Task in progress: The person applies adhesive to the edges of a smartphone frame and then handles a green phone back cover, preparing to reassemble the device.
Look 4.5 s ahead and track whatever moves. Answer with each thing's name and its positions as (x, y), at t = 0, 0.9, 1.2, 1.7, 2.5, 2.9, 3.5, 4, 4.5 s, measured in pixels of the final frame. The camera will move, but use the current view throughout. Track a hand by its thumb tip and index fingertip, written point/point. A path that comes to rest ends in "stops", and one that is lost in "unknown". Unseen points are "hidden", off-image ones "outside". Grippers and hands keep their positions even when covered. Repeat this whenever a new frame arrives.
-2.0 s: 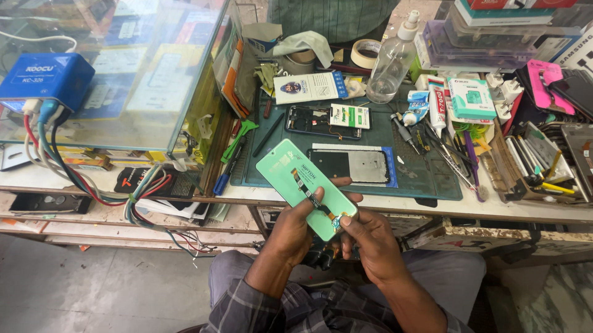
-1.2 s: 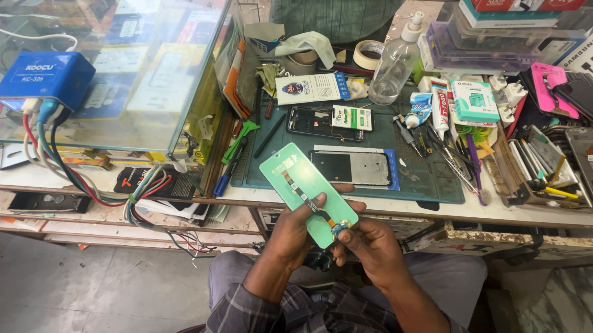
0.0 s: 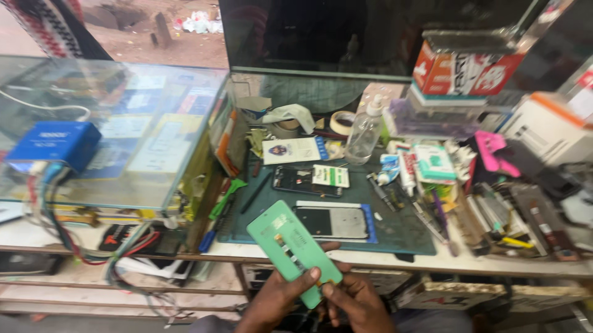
green phone screen panel with flex cable: (294, 252) (297, 246) (295, 247) (292, 248) (299, 281) (315, 272) (302, 165) (295, 147) (303, 149)
left hand: (315, 267)/(331, 245) (317, 260)/(334, 241) (314, 258)/(333, 237) (313, 251)/(323, 225) (311, 301)/(305, 264) (275, 280)/(280, 261) (279, 159)/(280, 158) (282, 143)/(271, 140) (276, 142)/(268, 146)
right hand: (328, 285)/(322, 294) (332, 281)/(326, 290) (337, 276)/(326, 288) (327, 287)/(317, 279) (344, 281)/(332, 286) (358, 271)/(350, 281) (406, 261)/(392, 262) (408, 280)/(395, 279) (397, 282)/(383, 283)

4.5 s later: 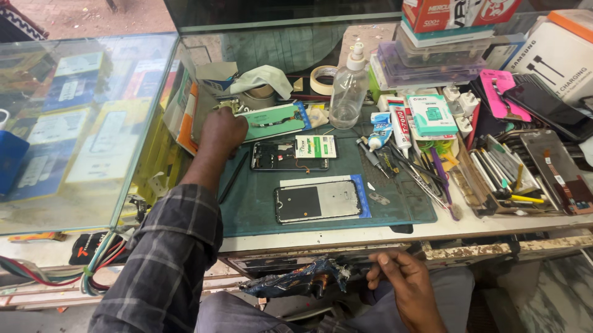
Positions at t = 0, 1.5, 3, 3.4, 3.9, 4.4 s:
left hand: (238, 119)/(231, 124) (284, 86)/(282, 80) (209, 285)/(208, 285) (248, 259)/(247, 252) (253, 235)/(255, 233) (259, 212)/(259, 214)
right hand: (384, 257)/(371, 259) (340, 300)/(344, 305) (341, 300)/(338, 297) (353, 289)/(349, 284) (411, 228)/(407, 219) (404, 215)/(405, 209)

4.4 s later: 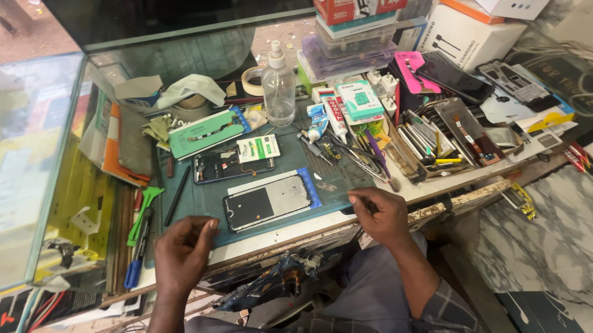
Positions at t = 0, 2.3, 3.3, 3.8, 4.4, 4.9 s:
green phone screen panel with flex cable: (206, 133) (206, 133) (194, 135) (166, 91) (191, 124) (191, 129)
flat white and blue box: (216, 135) (216, 135) (191, 116) (174, 102) (201, 132) (203, 130)
left hand: (213, 223)/(214, 225) (214, 226)/(210, 231) (207, 226)/(202, 231) (209, 226)/(205, 232) unknown
right hand: (353, 197)/(353, 191) (392, 24)/outside (223, 146)/(198, 115) (205, 107)/(181, 72) (226, 133)/(208, 107) (196, 97)/(190, 76)

